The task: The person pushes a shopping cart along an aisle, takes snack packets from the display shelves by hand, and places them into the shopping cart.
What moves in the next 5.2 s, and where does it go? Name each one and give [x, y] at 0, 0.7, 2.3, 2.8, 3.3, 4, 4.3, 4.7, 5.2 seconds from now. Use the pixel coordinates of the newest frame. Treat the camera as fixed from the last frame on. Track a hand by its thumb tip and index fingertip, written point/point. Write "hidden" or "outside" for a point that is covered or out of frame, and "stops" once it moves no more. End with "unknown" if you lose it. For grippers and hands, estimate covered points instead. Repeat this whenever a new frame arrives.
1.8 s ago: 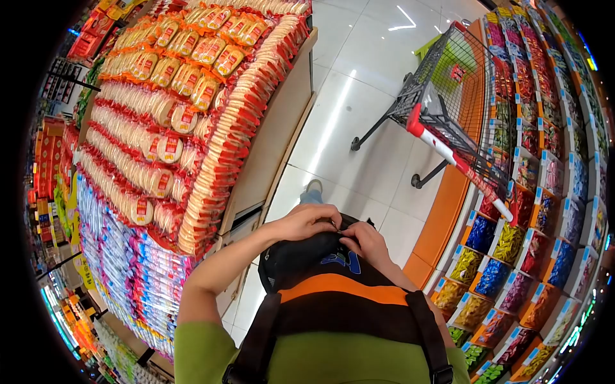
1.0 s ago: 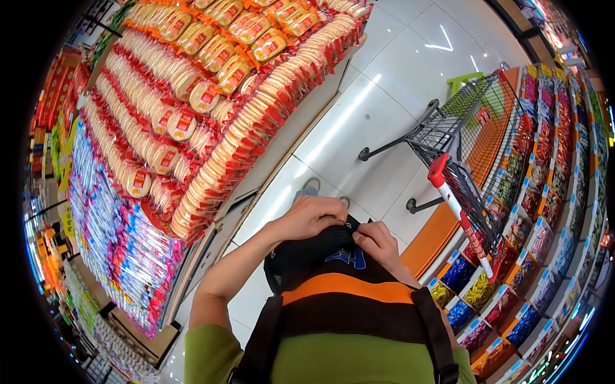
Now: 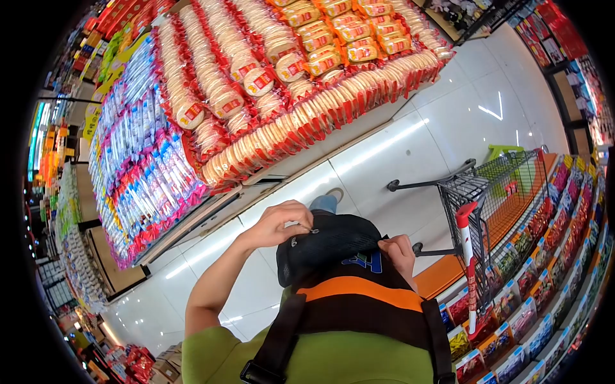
wire shopping cart with red trim: [485, 211] [485, 211] [540, 227] [548, 202] [534, 204] [544, 196] [546, 203] [541, 212] [541, 215]
left hand: [309, 233]/[305, 230] [268, 239]/[267, 240] [527, 154]/[522, 155] [517, 96]/[509, 94] [533, 92]/[527, 89] [560, 126]/[556, 121] [564, 129]/[562, 125] [568, 145]/[566, 140] [571, 155]/[569, 153]
right hand: [380, 248]/[382, 247] [345, 223]/[346, 220] [523, 247]/[522, 248] [553, 162]/[551, 165] [542, 164]/[540, 175] [541, 159]/[539, 159] [540, 159]/[539, 159] [537, 172]/[535, 175] [546, 162]/[548, 167]

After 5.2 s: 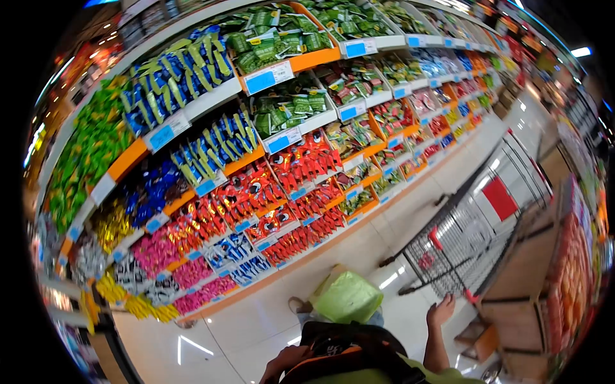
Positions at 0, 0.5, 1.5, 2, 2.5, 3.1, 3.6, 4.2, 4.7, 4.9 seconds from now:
wire shopping cart with red trim: [471, 226] [471, 226] [485, 213] [467, 214] [444, 232] stops
green plastic stool: [346, 296] [346, 296] [346, 296] [346, 278] [343, 276] [412, 283] hidden hidden hidden hidden
pair of red snack packets: [428, 259] [428, 259] [428, 259] [428, 259] [428, 259] [428, 259] [420, 265] [459, 217] [399, 228] [395, 229]
left hand: [313, 353]/[306, 355] [280, 326]/[278, 325] [331, 268]/[328, 261] [345, 289]/[347, 279] [350, 281]/[350, 277] [381, 262]/[382, 255] [389, 268]/[391, 261] [359, 292]/[355, 292] [343, 318]/[336, 317] [341, 318]/[332, 318]
right hand: [435, 306]/[447, 294] [412, 307]/[419, 301] [430, 241]/[434, 245] [429, 241]/[434, 242] [426, 239]/[429, 238] [450, 245]/[452, 240] [421, 269]/[418, 258] [453, 221]/[463, 210] [397, 231]/[396, 217] [394, 232]/[390, 220]

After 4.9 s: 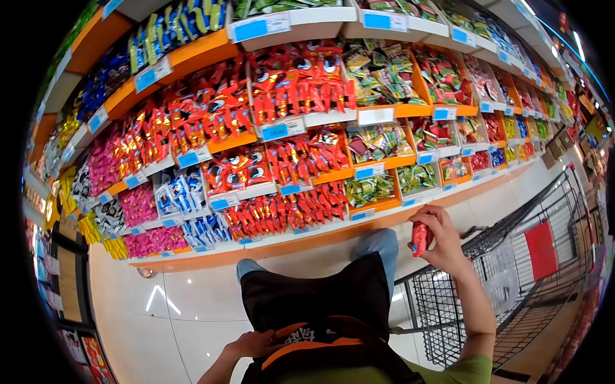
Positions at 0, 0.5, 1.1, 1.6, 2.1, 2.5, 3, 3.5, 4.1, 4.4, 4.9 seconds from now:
pair of red snack packets: [420, 239] [377, 249] [361, 239] [361, 237] [352, 250] [358, 236] [357, 241] [356, 241] [354, 241] [351, 247] [353, 251]
left hand: [283, 347]/[274, 339] [325, 284]/[328, 259] [354, 243]/[348, 217] [352, 244]/[347, 216] [360, 234]/[363, 230] [353, 243]/[352, 226] [352, 244]/[351, 228] [319, 234]/[342, 214] [308, 230]/[349, 218] [307, 218]/[359, 225] [336, 226]/[360, 204]
right hand: [415, 246]/[415, 219] [381, 255]/[372, 229] [371, 262]/[375, 211] [379, 250]/[385, 209] [374, 251]/[369, 222] [383, 238]/[382, 207] [381, 242]/[381, 211] [382, 238]/[396, 223] [366, 254]/[367, 238] [366, 255]/[370, 237] [357, 271]/[360, 240]

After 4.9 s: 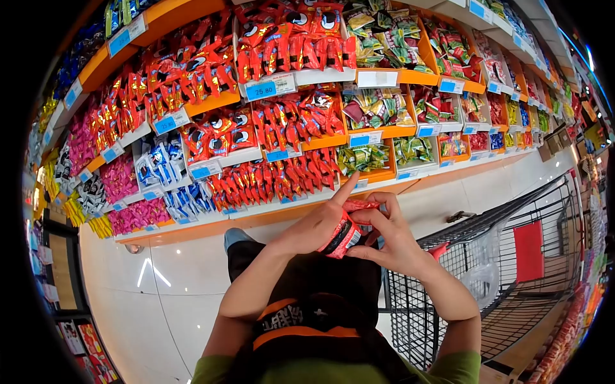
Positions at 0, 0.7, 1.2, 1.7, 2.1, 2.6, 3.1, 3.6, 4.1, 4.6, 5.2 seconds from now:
pair of red snack packets: [346, 230] [350, 236] [506, 228] [400, 259] stops
red snack packet: hidden hidden hidden hidden hidden hidden hidden [314, 117] [315, 117] [330, 126] [319, 195]
red snack packet: hidden hidden hidden hidden hidden hidden hidden hidden hidden [319, 124] [304, 193]
red snack packet: hidden hidden hidden hidden hidden hidden hidden hidden hidden [310, 121] [288, 189]
left hand: [329, 203]/[356, 175] [352, 209]/[359, 182] [354, 229]/[359, 199] [377, 241]/[378, 222] [354, 245]/[364, 234] [303, 173]/[288, 146] [310, 152]/[299, 105] [314, 139]/[297, 102] [313, 138]/[296, 102] [313, 140]/[287, 99] [306, 192]/[293, 166]
right hand: [350, 254]/[354, 218] [352, 261]/[363, 228] [512, 234]/[511, 235] [403, 264]/[413, 253] [454, 279]/[456, 278] [506, 242]/[512, 234] [326, 143]/[313, 103] [320, 137]/[310, 101] [320, 131]/[314, 107] [333, 138]/[332, 115] [316, 222]/[308, 169]

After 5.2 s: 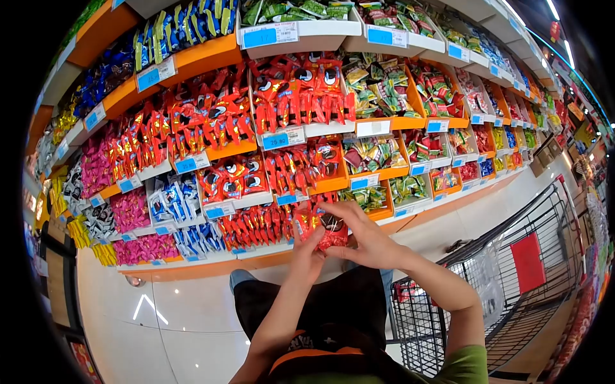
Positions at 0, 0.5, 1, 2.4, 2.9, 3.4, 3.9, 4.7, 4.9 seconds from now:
red snack packet: [332, 228] [349, 206] [352, 205] [364, 218] [374, 219] [376, 220] [383, 220] [438, 341] [441, 350]
red snack packet: [318, 228] [325, 253] [339, 258] [344, 268] [349, 271] [351, 272] [353, 273] [333, 278] [335, 281]
red snack packet: [305, 226] [307, 249] [312, 249] [322, 262] [326, 269] [328, 266] [330, 264] [319, 244] [319, 248]
left hand: [319, 228]/[306, 207] [304, 236]/[317, 218] [329, 269]/[324, 217] [334, 282]/[344, 232] [341, 289]/[349, 236] unknown
right hand: [330, 252]/[323, 208] [356, 214]/[344, 188] [357, 220]/[339, 192] [361, 212]/[349, 201] [368, 214]/[361, 211] [368, 215]/[361, 213] [364, 229]/[359, 208] [429, 347]/[440, 342] [431, 320]/[440, 313]

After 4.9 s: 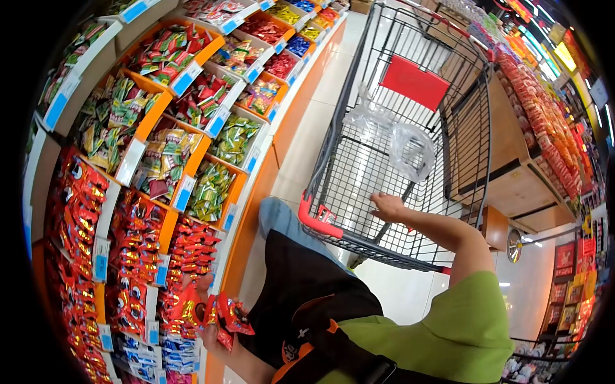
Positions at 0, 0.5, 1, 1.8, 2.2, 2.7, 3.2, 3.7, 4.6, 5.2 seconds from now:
red snack packet: [232, 317] [222, 301] [191, 308] [162, 302] [166, 292] [185, 288] [169, 301] stops
red snack packet: [190, 312] [214, 312] [191, 326] [174, 331] [185, 324] [208, 312] [209, 317] [211, 318] [214, 319] [216, 319]
left hand: [205, 323]/[202, 295] [196, 303]/[200, 284] [186, 322]/[174, 303] [171, 316]/[141, 310] [183, 307]/[152, 300] [206, 295]/[186, 289] [194, 302]/[184, 293] [190, 306]/[190, 291] [194, 306]/[190, 293] [197, 304]/[192, 290]
right hand: [372, 216]/[373, 202] [334, 188]/[332, 174] [205, 316]/[173, 287] [162, 306]/[153, 291] [158, 287]/[148, 279] [160, 287]/[153, 281] [168, 299]/[146, 297] [180, 303]/[137, 298] stops

